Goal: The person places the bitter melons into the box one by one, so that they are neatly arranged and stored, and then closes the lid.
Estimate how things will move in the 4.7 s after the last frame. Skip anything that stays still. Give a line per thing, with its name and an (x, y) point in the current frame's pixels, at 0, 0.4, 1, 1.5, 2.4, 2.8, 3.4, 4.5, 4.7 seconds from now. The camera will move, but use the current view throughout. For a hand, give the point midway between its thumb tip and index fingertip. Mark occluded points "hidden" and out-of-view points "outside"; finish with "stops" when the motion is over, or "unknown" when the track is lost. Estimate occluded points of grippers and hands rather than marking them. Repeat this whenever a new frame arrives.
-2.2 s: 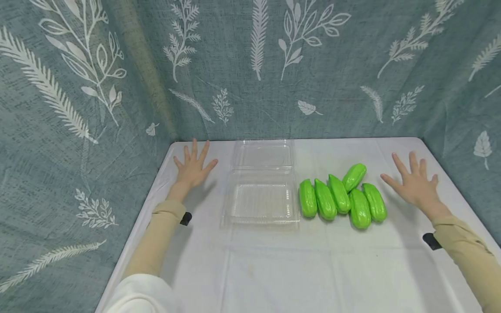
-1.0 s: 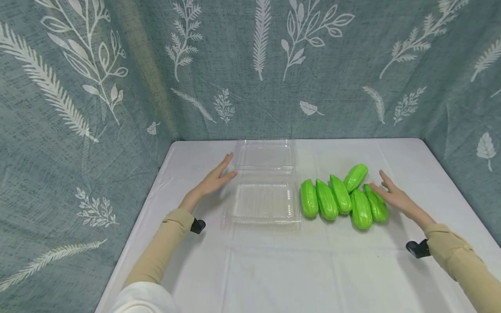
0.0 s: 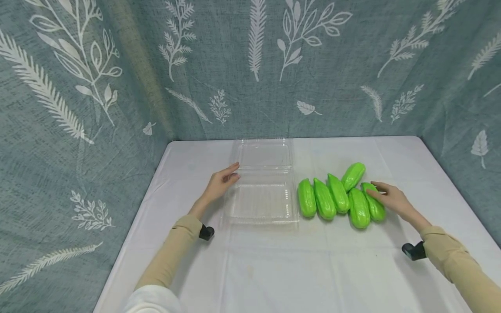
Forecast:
green bitter melon: (374, 202) (374, 202) (374, 202) (374, 202) (377, 200) (378, 197) (380, 188) (365, 180) (360, 180)
right hand: (355, 185) (355, 184) (356, 184) (356, 185) (360, 182) (362, 180) (367, 172) (355, 164) (350, 164)

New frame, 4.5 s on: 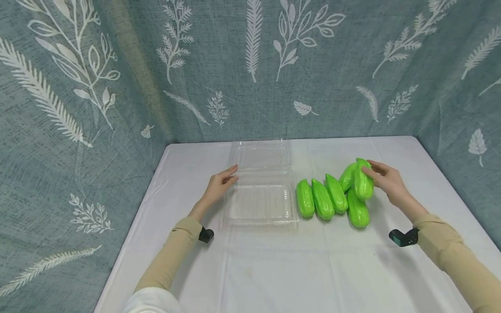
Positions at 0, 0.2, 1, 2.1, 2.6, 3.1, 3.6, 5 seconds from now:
green bitter melon: (362, 179) (358, 179) (324, 179) (285, 185) (271, 188) (256, 193) (249, 196) (237, 200)
right hand: (352, 163) (347, 163) (314, 162) (276, 170) (262, 173) (248, 178) (241, 181) (227, 187)

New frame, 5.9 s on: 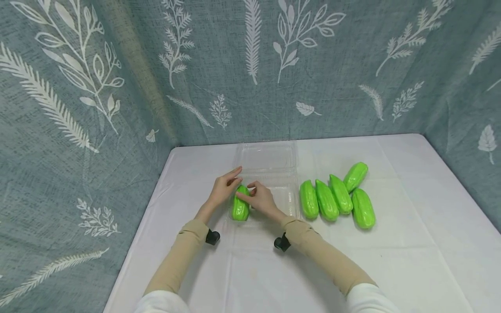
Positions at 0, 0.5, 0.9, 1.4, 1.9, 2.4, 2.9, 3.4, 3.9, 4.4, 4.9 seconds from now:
right hand: (233, 189) (236, 191) (239, 195) (246, 188) (249, 188) (259, 186) (277, 182) (311, 173) (340, 171) (346, 183) (341, 191)

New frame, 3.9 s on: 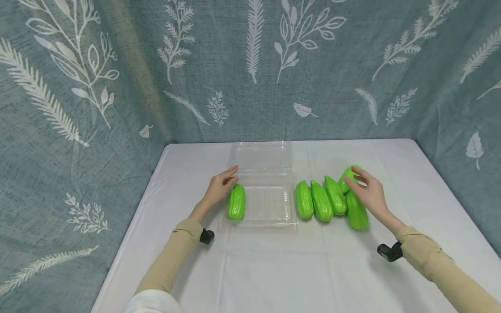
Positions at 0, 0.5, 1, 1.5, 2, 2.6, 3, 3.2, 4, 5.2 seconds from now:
green bitter melon: (357, 210) (357, 210) (357, 210) (357, 209) (357, 210) (357, 210) (357, 210) (357, 210) (361, 203) (350, 191)
right hand: (336, 172) (341, 184) (336, 193) stops

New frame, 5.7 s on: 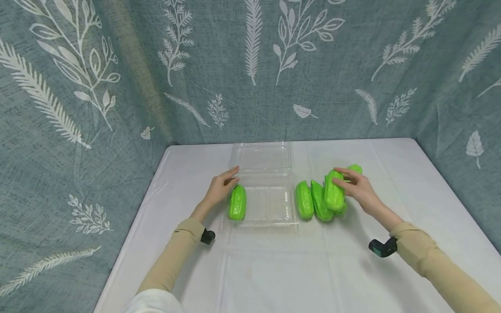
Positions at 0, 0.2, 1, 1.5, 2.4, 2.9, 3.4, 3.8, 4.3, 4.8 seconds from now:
green bitter melon: (334, 190) (329, 189) (314, 188) (305, 188) (284, 191) (277, 193) (268, 194) (261, 197) (257, 200) (255, 201)
right hand: (322, 173) (317, 172) (303, 170) (293, 171) (273, 175) (265, 176) (257, 178) (251, 181) (246, 183) (243, 185)

